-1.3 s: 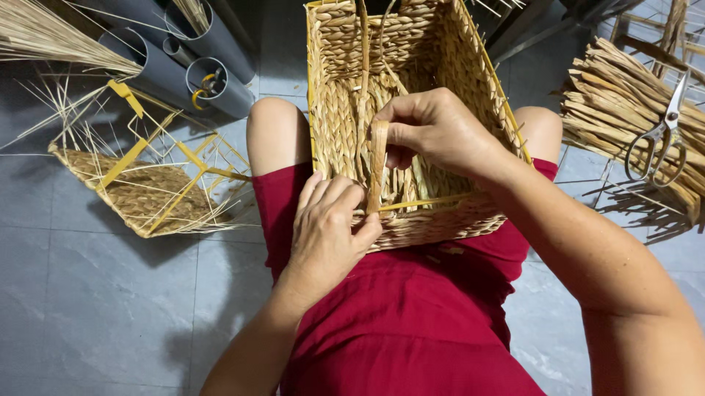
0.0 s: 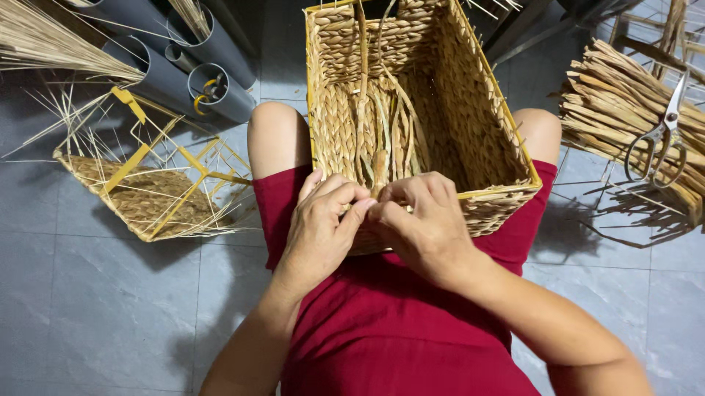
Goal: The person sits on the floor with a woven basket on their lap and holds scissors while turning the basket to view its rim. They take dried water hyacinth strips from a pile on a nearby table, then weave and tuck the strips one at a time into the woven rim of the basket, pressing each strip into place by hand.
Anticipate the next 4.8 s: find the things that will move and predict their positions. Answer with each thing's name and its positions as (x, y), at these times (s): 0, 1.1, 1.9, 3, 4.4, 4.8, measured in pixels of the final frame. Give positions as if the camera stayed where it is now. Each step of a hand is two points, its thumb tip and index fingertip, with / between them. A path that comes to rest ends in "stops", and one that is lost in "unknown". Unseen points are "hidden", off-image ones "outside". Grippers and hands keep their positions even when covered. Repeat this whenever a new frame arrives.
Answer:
dried water hyacinth strip: (374, 200) (409, 220) (401, 164) (381, 174) stops
left hand: (369, 201)/(362, 200) (363, 214)/(380, 201) (378, 213)/(368, 204) (375, 215)/(364, 197) (371, 216)/(362, 206) (372, 217)/(365, 206)
right hand: (377, 221)/(377, 211) (452, 235)/(433, 234) (401, 136)/(391, 133) (375, 143)/(371, 154) (378, 158)/(376, 174) (379, 160)/(375, 175)

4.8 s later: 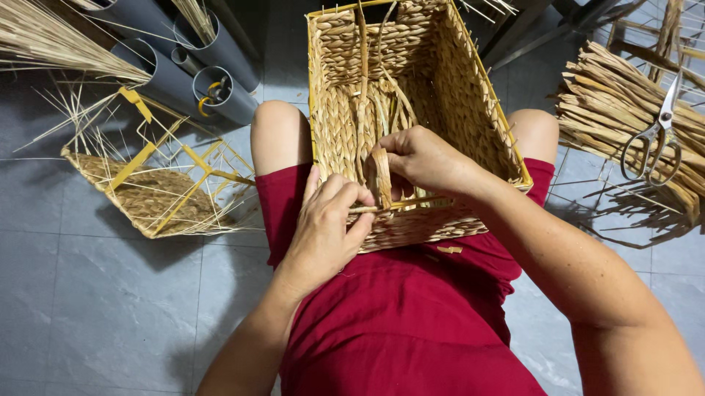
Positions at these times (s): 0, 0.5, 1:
left hand: (372, 214)/(364, 203) (369, 216)/(359, 199) (387, 200)/(373, 198)
right hand: (379, 160)/(375, 174) (377, 161)/(375, 175) (391, 173)/(391, 164)

